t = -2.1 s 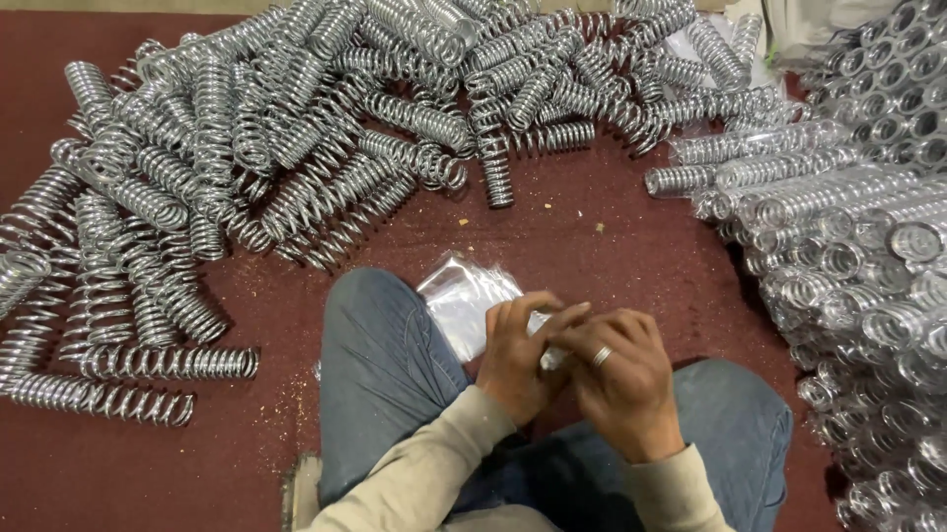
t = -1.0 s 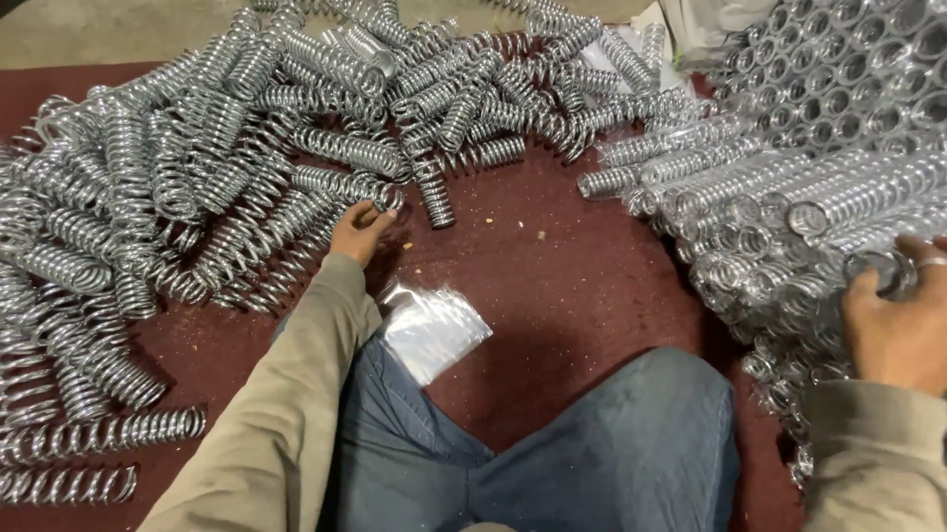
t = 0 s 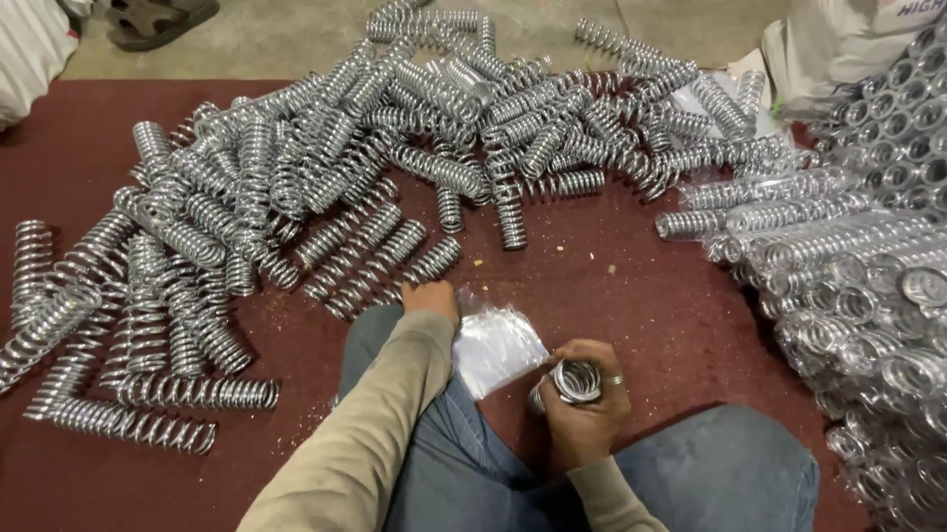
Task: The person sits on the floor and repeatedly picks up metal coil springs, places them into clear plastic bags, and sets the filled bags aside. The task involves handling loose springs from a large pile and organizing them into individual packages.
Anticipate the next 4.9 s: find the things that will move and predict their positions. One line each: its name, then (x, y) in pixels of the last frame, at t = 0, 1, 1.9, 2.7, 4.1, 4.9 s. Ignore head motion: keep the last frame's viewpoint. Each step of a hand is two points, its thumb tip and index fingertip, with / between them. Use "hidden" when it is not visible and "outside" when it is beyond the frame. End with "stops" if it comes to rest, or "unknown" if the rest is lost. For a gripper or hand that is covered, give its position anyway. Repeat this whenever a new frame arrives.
metal coil spring: (570, 384) (560, 369) (560, 369) (560, 369) (560, 369) (561, 355)
clear plastic bag: hidden (556, 503) outside (545, 525) (574, 400) (573, 351)
left hand: (441, 310)/(447, 313) (574, 448)/(570, 445) (503, 390)/(527, 413) (530, 425)/(537, 477) (542, 355)/(545, 369) (569, 396)/(559, 363)
right hand: (549, 375)/(566, 359) (627, 401)/(620, 426) (521, 476)/(528, 473) (552, 465)/(565, 480) (585, 354)/(578, 363) (574, 403)/(569, 391)

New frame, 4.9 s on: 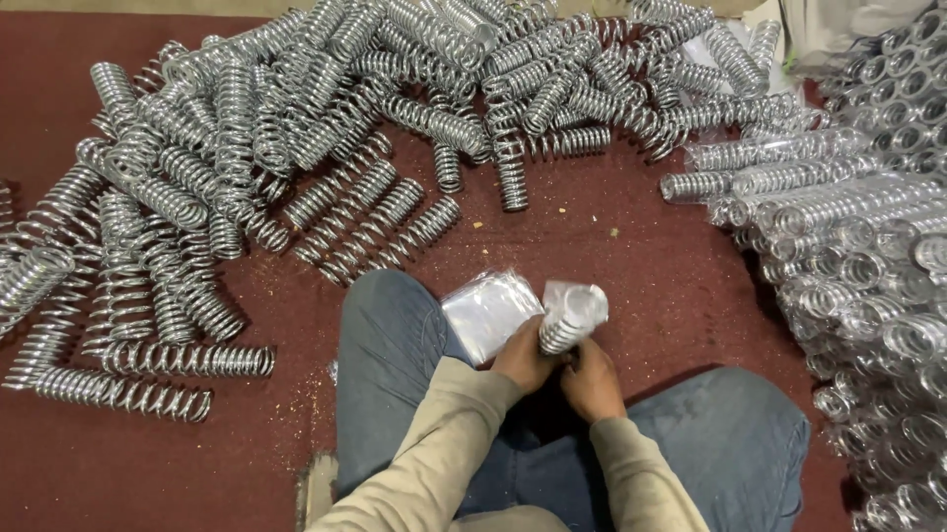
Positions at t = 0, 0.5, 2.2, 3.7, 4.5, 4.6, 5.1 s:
metal coil spring: (570, 319) (572, 375) outside hidden hidden hidden hidden
clear plastic bag: (573, 313) (565, 368) outside hidden hidden hidden hidden
metal coil spring: (417, 233) (417, 233) (498, 229) (575, 313) stops
clear plastic bag: hidden hidden hidden (572, 427) (586, 329) (557, 312) (571, 325)
left hand: (567, 357)/(558, 325) (569, 384)/(552, 330) (501, 254)/(516, 237) (595, 379)/(591, 353) (559, 283)/(555, 296) (547, 314)/(544, 319) (551, 346)/(550, 309)
right hand: (572, 364)/(567, 353) (598, 358)/(577, 336) outside (614, 357)/(613, 350) (606, 286)/(597, 284) (590, 304)/(584, 294) (583, 347)/(585, 321)

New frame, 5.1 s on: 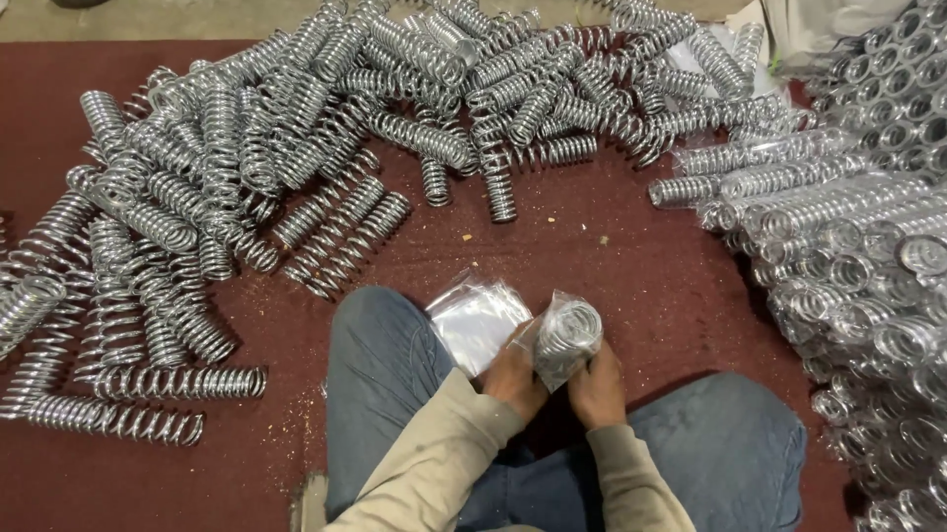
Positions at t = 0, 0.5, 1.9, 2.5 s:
clear plastic bag: (564, 338) (552, 322) hidden hidden
metal coil spring: (358, 244) (358, 244) (407, 241) (584, 335)
left hand: (543, 360)/(542, 323) (564, 396)/(530, 340) (416, 263)/(401, 227) (468, 283)/(445, 258)
right hand: (577, 360)/(578, 333) (562, 392)/(563, 337) (876, 322)/(889, 275) (540, 316)/(560, 306)

